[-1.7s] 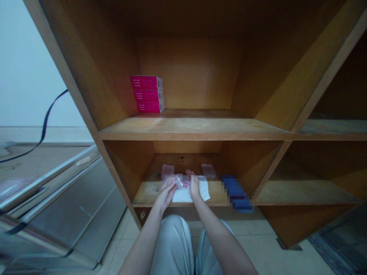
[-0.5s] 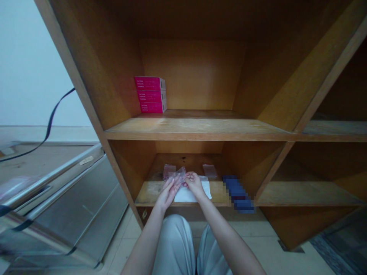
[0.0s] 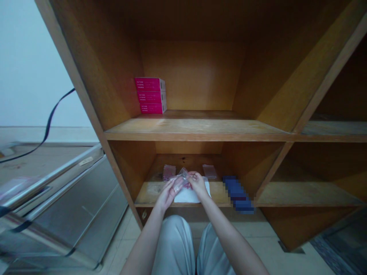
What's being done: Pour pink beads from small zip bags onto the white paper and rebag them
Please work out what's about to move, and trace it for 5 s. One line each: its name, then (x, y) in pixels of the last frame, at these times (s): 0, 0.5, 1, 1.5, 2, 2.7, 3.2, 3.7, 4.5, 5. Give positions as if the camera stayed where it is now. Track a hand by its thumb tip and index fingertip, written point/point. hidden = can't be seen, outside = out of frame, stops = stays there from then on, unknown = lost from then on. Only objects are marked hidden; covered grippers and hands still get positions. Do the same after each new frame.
small clear zip bag: (181, 180) (182, 181) (183, 192) (183, 195) (184, 197) (184, 197) (187, 197) (189, 190) (205, 167) hidden
left hand: (175, 181)/(178, 176) (174, 181)/(178, 177) (180, 185)/(180, 183) (180, 186)/(180, 185) (182, 187)/(183, 187) (183, 188)/(182, 188) (182, 187)/(184, 186) (181, 185)/(181, 186) (180, 183)/(182, 182) (180, 183)/(182, 183)
right hand: (187, 176)/(189, 175) (190, 176)/(191, 175) (188, 183)/(188, 184) (188, 184)/(190, 188) (186, 186)/(185, 186) (184, 186)/(184, 187) (187, 184)/(186, 189) (192, 180)/(189, 174) (206, 165)/(208, 163) unknown

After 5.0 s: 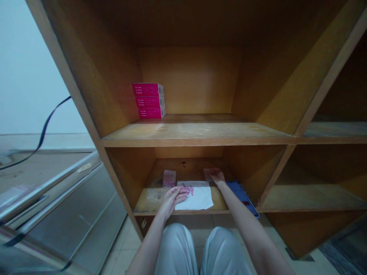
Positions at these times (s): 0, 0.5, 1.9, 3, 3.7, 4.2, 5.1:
small clear zip bag with pink beads: (169, 177) (169, 177) (169, 177) (171, 178) (174, 177) (175, 185) (175, 186)
left hand: (180, 189)/(183, 189) (180, 189)/(183, 188) (169, 179)/(172, 174) (169, 175)/(170, 175) (166, 177)/(165, 176) (166, 186)/(166, 186) (171, 190)/(170, 188)

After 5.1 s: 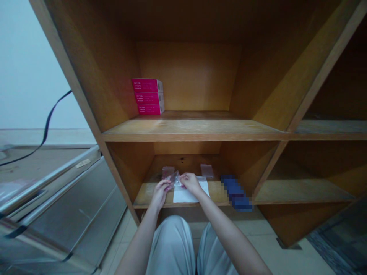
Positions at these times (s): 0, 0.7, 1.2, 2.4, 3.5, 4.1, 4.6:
left hand: (170, 184)/(169, 183) (173, 183)/(174, 182) (173, 183)/(173, 184) (171, 183)/(171, 185) (172, 183)/(171, 181) (175, 182)/(174, 173) (173, 182)/(171, 176)
right hand: (181, 179)/(180, 180) (177, 182)/(176, 186) (176, 181)/(174, 182) (178, 179)/(174, 180) (178, 170)/(179, 174) (177, 178)/(178, 178) (196, 172)/(192, 170)

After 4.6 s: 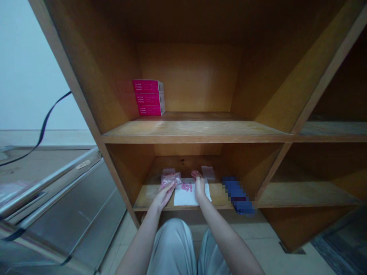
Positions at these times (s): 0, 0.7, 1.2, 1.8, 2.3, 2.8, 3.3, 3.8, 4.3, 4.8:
small clear zip bag with pink beads: (171, 180) (176, 182) (181, 182) (181, 181) (180, 180) (180, 179) (182, 177) (174, 181) stops
left hand: (173, 184)/(172, 178) (180, 185)/(180, 178) (187, 187)/(187, 180) (188, 187)/(187, 178) (187, 185)/(186, 177) (187, 185)/(186, 176) (189, 184)/(188, 175) (181, 183)/(180, 177) (178, 185)/(177, 182) (178, 185)/(177, 182)

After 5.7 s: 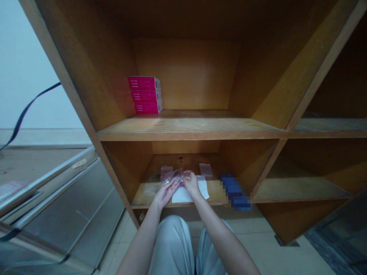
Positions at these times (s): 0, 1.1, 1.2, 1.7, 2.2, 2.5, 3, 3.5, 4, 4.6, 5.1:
small clear zip bag with pink beads: (174, 178) (180, 189) (180, 190) (181, 190) (182, 192) (181, 193) (178, 193) (180, 190) (181, 182) (181, 180) (194, 173)
left hand: (174, 182)/(175, 177) (175, 183)/(174, 182) (175, 183)/(174, 182) (175, 183)/(173, 182) (177, 184)/(177, 183) (178, 184)/(178, 183) (178, 185)/(177, 185) (175, 182)/(174, 182) (176, 182)/(176, 181) stops
right hand: (184, 177)/(184, 173) (184, 181)/(183, 182) (184, 181)/(184, 183) (184, 181)/(185, 184) (182, 182)/(181, 183) (180, 183)/(179, 183) (179, 183)/(178, 185) (181, 179)/(180, 185) (186, 172)/(183, 179) (183, 181)/(181, 178) unknown

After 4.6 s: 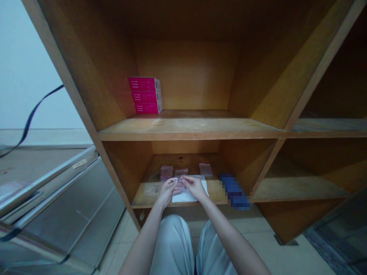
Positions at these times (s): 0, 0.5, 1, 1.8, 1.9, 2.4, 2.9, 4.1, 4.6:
small clear zip bag with pink beads: (181, 180) (194, 173) (204, 169) stops
left hand: (178, 182)/(178, 180) (176, 181)/(178, 179) (176, 181)/(178, 179) (176, 181)/(179, 179) (176, 180)/(179, 178) (176, 181)/(178, 179) (176, 181)/(178, 179) (171, 176)/(171, 177) unknown

